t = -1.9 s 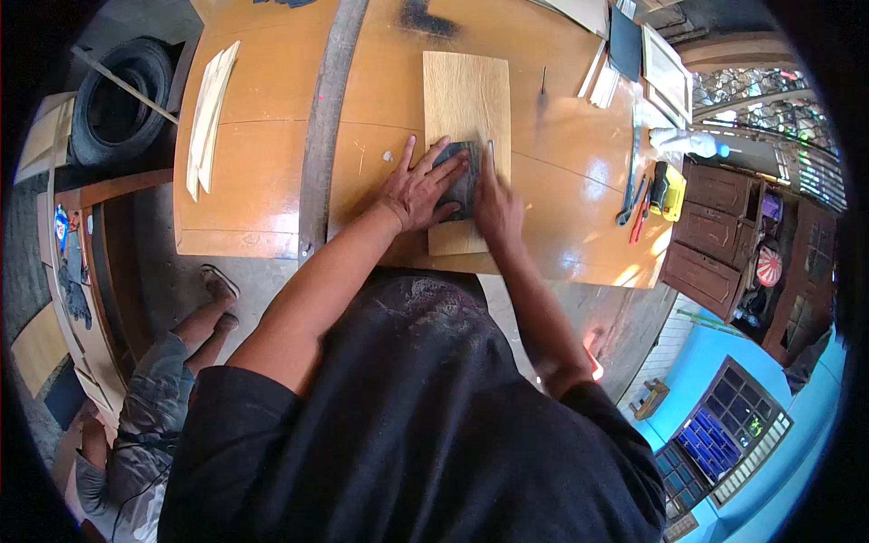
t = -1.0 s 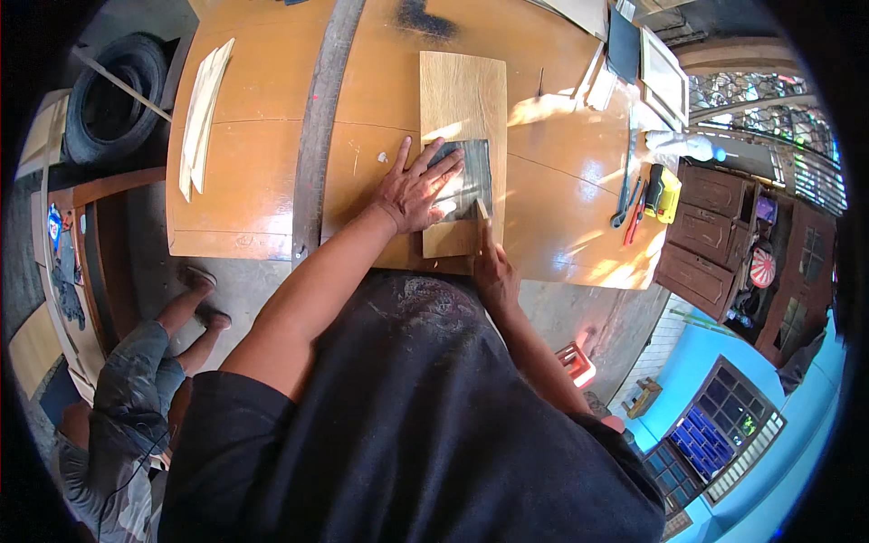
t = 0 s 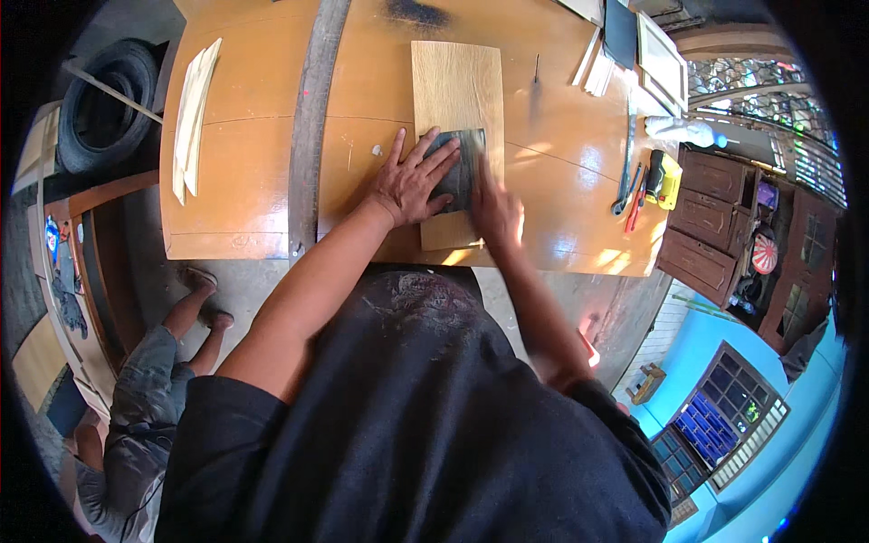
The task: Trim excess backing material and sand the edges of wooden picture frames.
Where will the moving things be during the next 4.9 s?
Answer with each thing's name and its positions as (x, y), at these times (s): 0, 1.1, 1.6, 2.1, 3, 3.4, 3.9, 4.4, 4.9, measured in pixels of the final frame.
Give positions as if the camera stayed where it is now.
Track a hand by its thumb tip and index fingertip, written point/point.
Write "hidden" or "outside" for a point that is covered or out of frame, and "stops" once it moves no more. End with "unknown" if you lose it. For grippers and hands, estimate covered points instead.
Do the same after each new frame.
mitered light wooden frame strip: (483, 174) (478, 150) (480, 117) (483, 98) (484, 216) (479, 179) (476, 132) (482, 108) (475, 101)
right hand: (478, 186)/(487, 152) (472, 162)/(480, 131) (471, 129)/(482, 96) (470, 111)/(479, 80) (473, 216)/(486, 182) (473, 188)/(480, 156) (472, 148)/(480, 115) (472, 113)/(480, 82) (470, 110)/(479, 79)

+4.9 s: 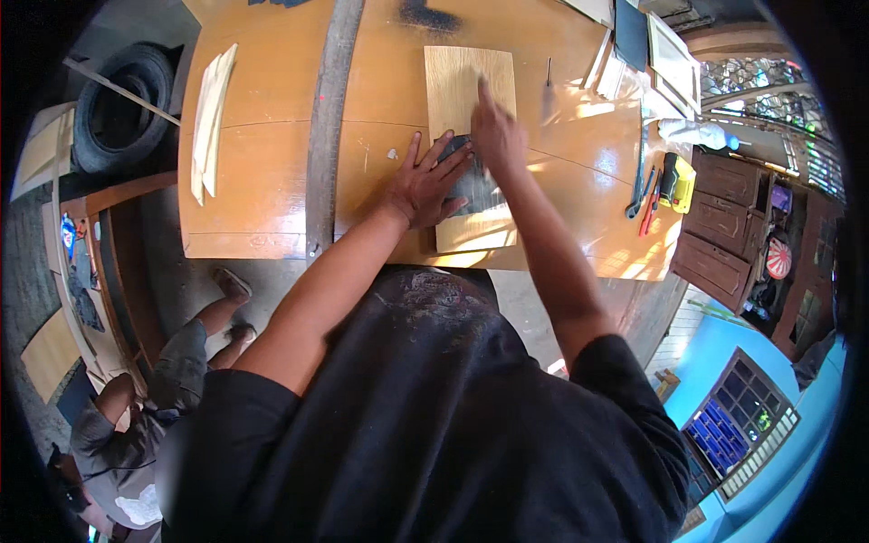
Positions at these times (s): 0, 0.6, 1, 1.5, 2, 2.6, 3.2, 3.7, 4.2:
mitered light wooden frame strip: (485, 109) (510, 152) (498, 190) (451, 196) (427, 192) (423, 206) (422, 222) (420, 222) (483, 176)
left hand: (464, 202)/(471, 156) (480, 219)/(488, 157) (442, 145)/(444, 72) (429, 150)/(449, 113) (380, 146)/(411, 105) (399, 166)/(383, 83) (349, 139)/(384, 106) (369, 157)/(386, 110) (401, 184)/(404, 125)
right hand: (481, 118)/(488, 86) (521, 139)/(495, 111) (514, 172)/(471, 132) (467, 183)/(453, 130) (435, 216)/(436, 162) (432, 218)/(427, 172) (441, 215)/(404, 180) (440, 212)/(406, 182) (495, 176)/(463, 158)

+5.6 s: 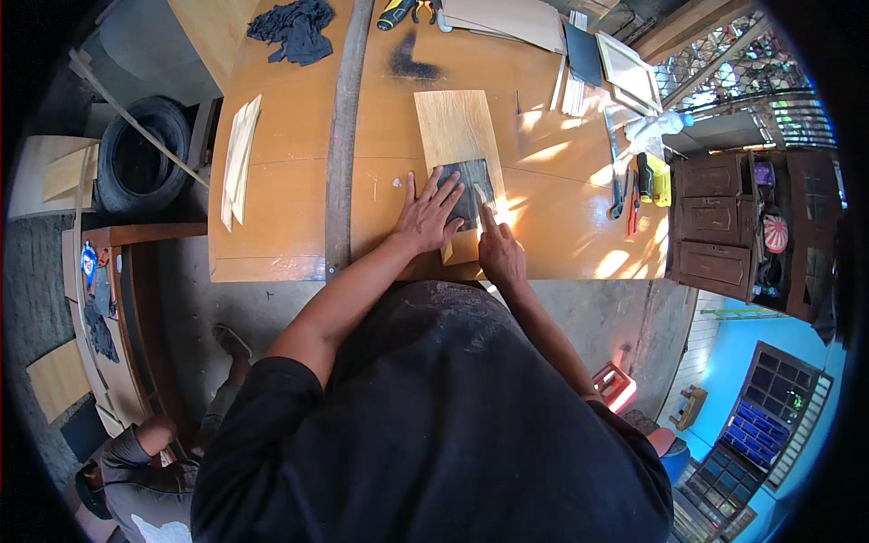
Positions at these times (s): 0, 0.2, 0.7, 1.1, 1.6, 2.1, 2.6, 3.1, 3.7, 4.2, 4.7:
mitered light wooden frame strip: (487, 221) (490, 223) (488, 202) (494, 238) (494, 241) (497, 246) (491, 228) (480, 178) (480, 191) (477, 160) (478, 199)
right hand: (485, 237)/(489, 204) (484, 239)/(489, 205) (486, 214)/(486, 179) (491, 249)/(488, 211) (490, 252)/(490, 219) (496, 256)/(492, 224) (491, 240)/(489, 206) (479, 186)/(478, 156) (479, 198)/(477, 166) (471, 165)/(474, 137) (478, 204)/(487, 173)

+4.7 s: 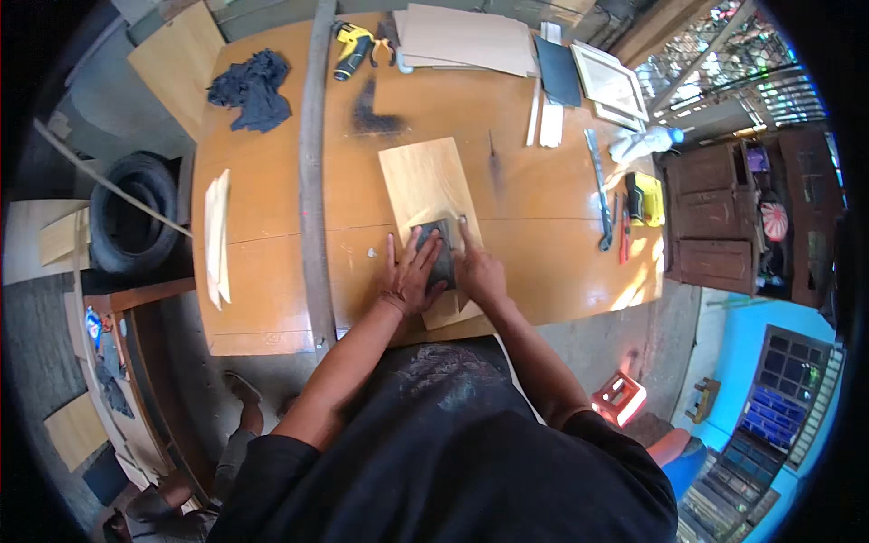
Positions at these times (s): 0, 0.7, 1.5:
large dark sandpaper sheet: (558, 72) (558, 72) (573, 85)
left hand: (444, 284)/(440, 241) (425, 274)/(412, 237) (426, 280)/(415, 242)
right hand: (461, 256)/(467, 223) (520, 162)/(530, 139) (546, 118)/(558, 106)

